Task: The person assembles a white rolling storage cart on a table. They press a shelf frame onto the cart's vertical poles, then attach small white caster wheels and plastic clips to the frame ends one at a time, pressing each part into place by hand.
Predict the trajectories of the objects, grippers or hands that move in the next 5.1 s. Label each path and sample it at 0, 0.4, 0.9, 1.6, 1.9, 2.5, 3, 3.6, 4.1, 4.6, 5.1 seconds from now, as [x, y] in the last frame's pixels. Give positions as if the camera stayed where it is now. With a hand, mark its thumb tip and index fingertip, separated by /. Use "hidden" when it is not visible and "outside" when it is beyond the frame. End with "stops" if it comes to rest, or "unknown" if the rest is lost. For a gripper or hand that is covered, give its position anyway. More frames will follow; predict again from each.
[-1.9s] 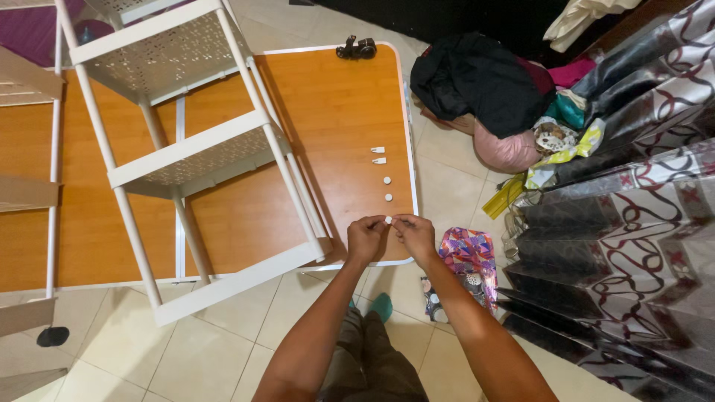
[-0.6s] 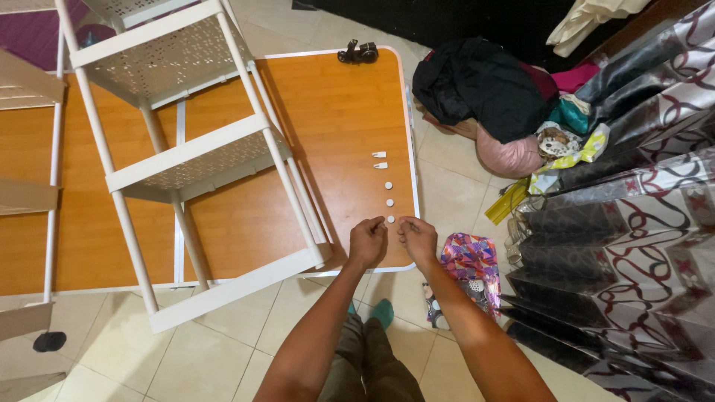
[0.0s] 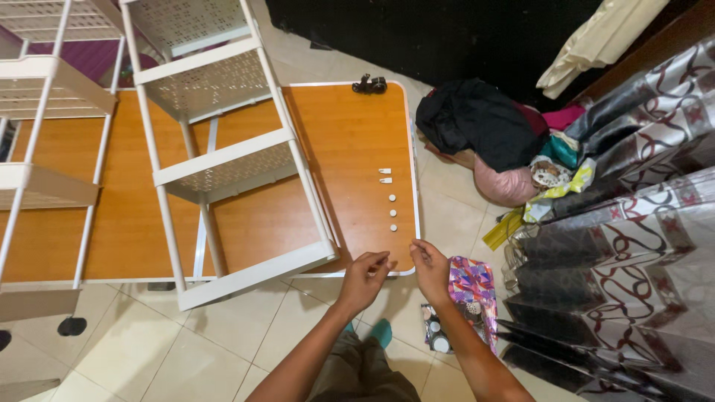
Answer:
left hand: [390, 264]/[387, 255] [351, 266]/[351, 252] [303, 255]/[297, 241] [299, 253]/[293, 244] [299, 254]/[293, 244] stops
right hand: [414, 247]/[413, 241] [401, 249]/[401, 242] [370, 250]/[371, 242] [347, 245]/[332, 253] [343, 244]/[329, 251] [338, 247]/[331, 254] stops

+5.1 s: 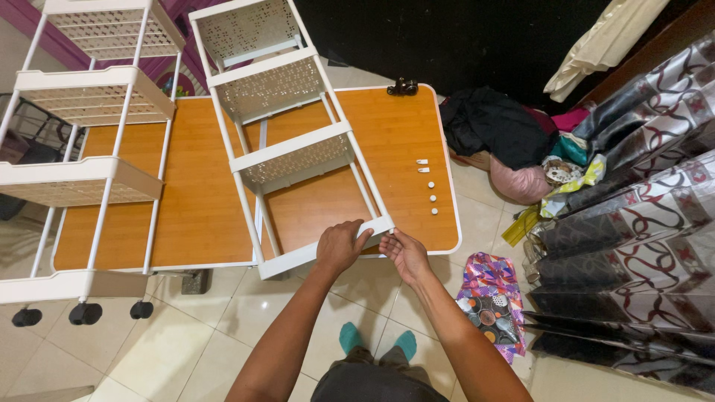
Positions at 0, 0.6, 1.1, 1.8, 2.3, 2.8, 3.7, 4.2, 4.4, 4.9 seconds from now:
small round white plastic cap: [392, 231] [393, 231] [392, 232] [403, 229] [403, 222] [400, 221] [399, 224] [411, 225] [425, 226] [450, 230]
left hand: [371, 231]/[361, 224] [371, 231]/[361, 223] [371, 231]/[360, 221] [369, 231]/[363, 219] [371, 231]/[366, 219] [375, 229]/[372, 217] [391, 229]/[392, 223] [404, 229]/[405, 224] [417, 230]/[418, 224] [444, 233]/[442, 229]
right hand: [399, 229]/[389, 234] [400, 230]/[388, 236] [395, 233]/[392, 233] [401, 233]/[405, 230] [402, 225]/[402, 215] [403, 224]/[399, 218] [406, 224]/[399, 220] [416, 229]/[414, 225] [429, 232]/[426, 227] [452, 234]/[450, 231]

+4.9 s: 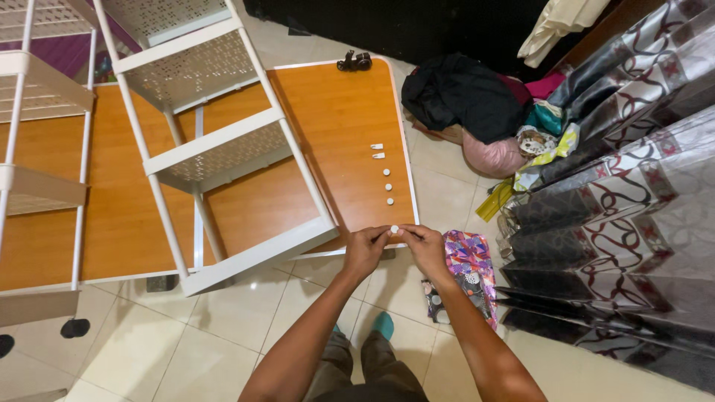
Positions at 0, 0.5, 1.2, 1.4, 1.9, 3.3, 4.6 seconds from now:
small round white plastic cap: [394, 229] [392, 222] [389, 218] stops
left hand: [389, 232]/[388, 227] [387, 225]/[387, 221] [386, 222]/[388, 221] [386, 222]/[385, 219] [383, 236]/[379, 231] [238, 283]/[241, 267] [157, 268]/[164, 256]
right hand: [400, 232]/[399, 228] [396, 225]/[396, 224] [392, 221]/[394, 219] [393, 221]/[395, 219] [405, 231]/[404, 230] [345, 253]/[344, 249] [238, 279]/[243, 275]

